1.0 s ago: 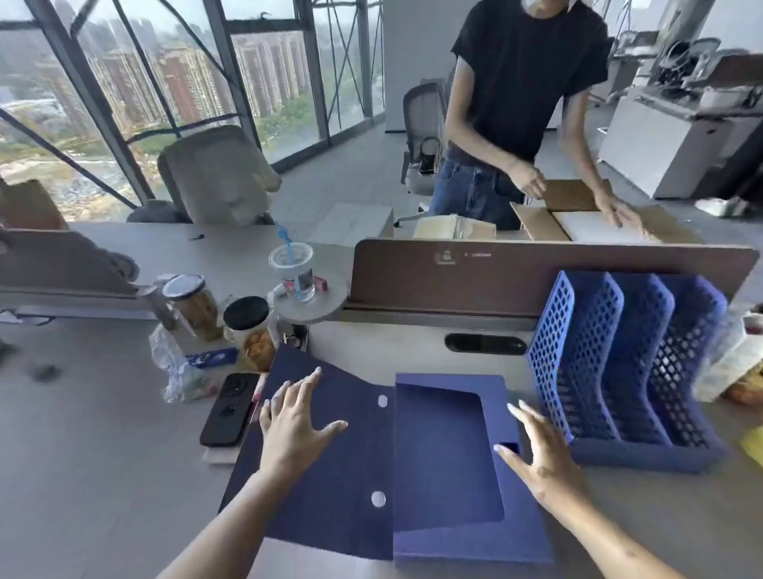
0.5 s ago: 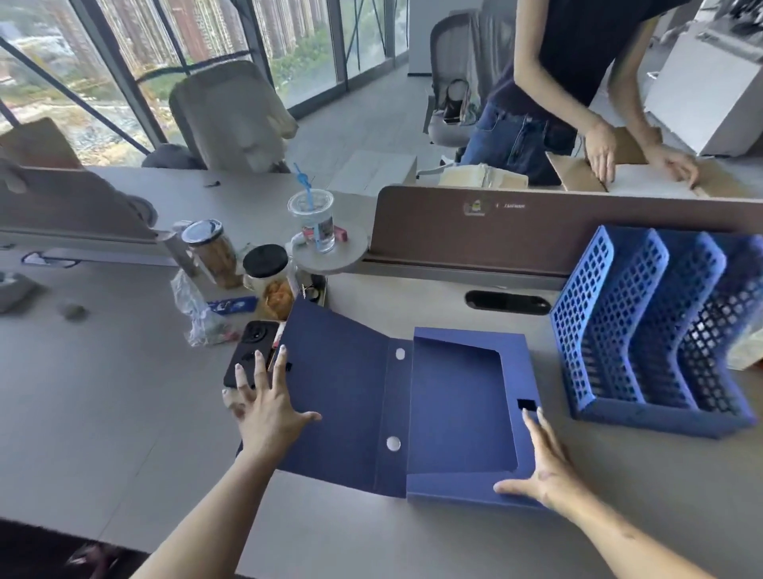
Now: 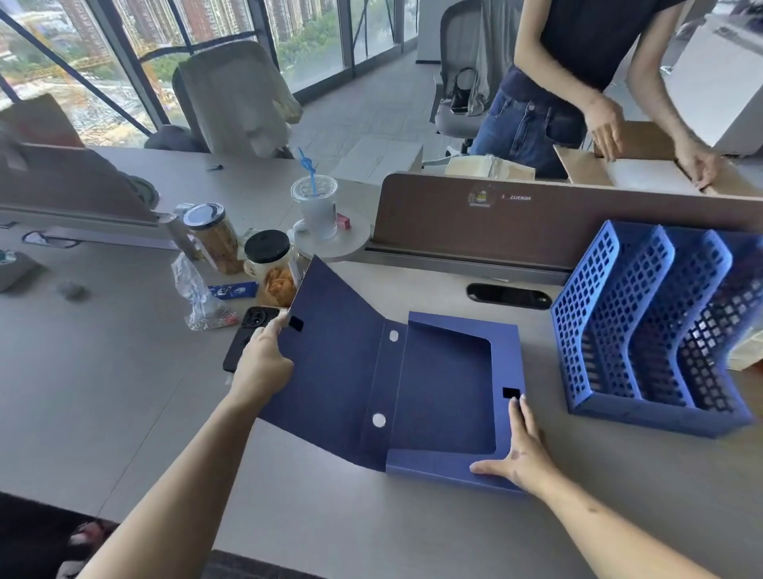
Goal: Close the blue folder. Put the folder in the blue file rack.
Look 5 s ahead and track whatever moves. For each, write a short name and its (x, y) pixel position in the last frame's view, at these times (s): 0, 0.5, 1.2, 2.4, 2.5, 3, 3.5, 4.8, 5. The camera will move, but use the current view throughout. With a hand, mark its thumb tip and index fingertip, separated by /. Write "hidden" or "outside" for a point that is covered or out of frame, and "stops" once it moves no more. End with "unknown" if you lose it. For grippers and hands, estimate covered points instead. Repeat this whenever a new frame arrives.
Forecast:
blue box folder: (423, 396) (440, 395) (448, 386) (468, 399) (468, 400) (467, 401) (461, 375) (750, 329) outside
left hand: (276, 367)/(287, 310) (379, 353)/(379, 310) (419, 392)/(387, 346) (445, 406)/(412, 362) (446, 405)/(413, 362) (447, 405)/(414, 360) (435, 391)/(404, 342) (735, 313)/(671, 247) outside/(705, 242)
right hand: (469, 466)/(515, 394) (461, 406)/(470, 380) (494, 374)/(500, 343) (523, 430)/(530, 390) (523, 413)/(531, 387) (524, 396)/(527, 396) (531, 367)/(530, 367) outside outside

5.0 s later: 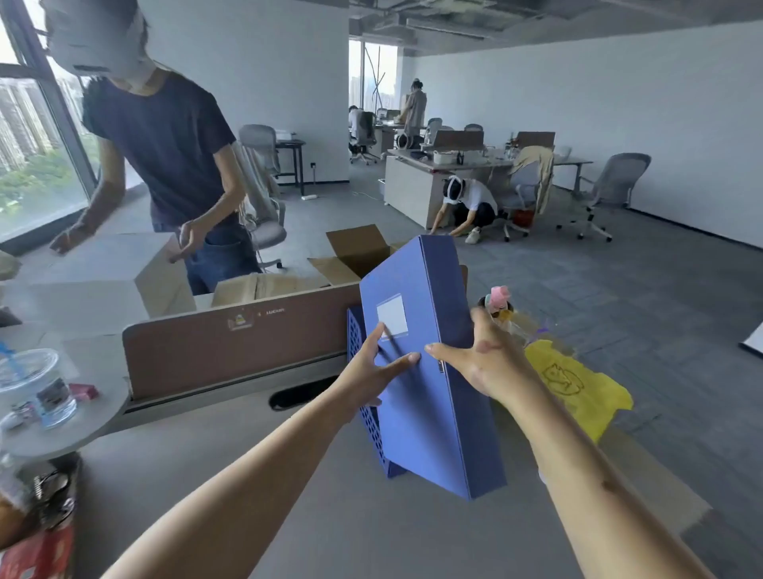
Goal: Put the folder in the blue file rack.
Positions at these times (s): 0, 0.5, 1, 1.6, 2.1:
blue box folder: (429, 368) (416, 350) (400, 325) (389, 352) (390, 353)
left hand: (422, 353)/(385, 318) (417, 341)/(378, 293) (409, 368)/(377, 289) (395, 401)/(369, 329) (392, 399)/(368, 335)
right hand: (424, 345)/(455, 323) (413, 352)/(446, 318) (396, 373)/(424, 352) (386, 406)/(409, 393) (379, 411)/(407, 388)

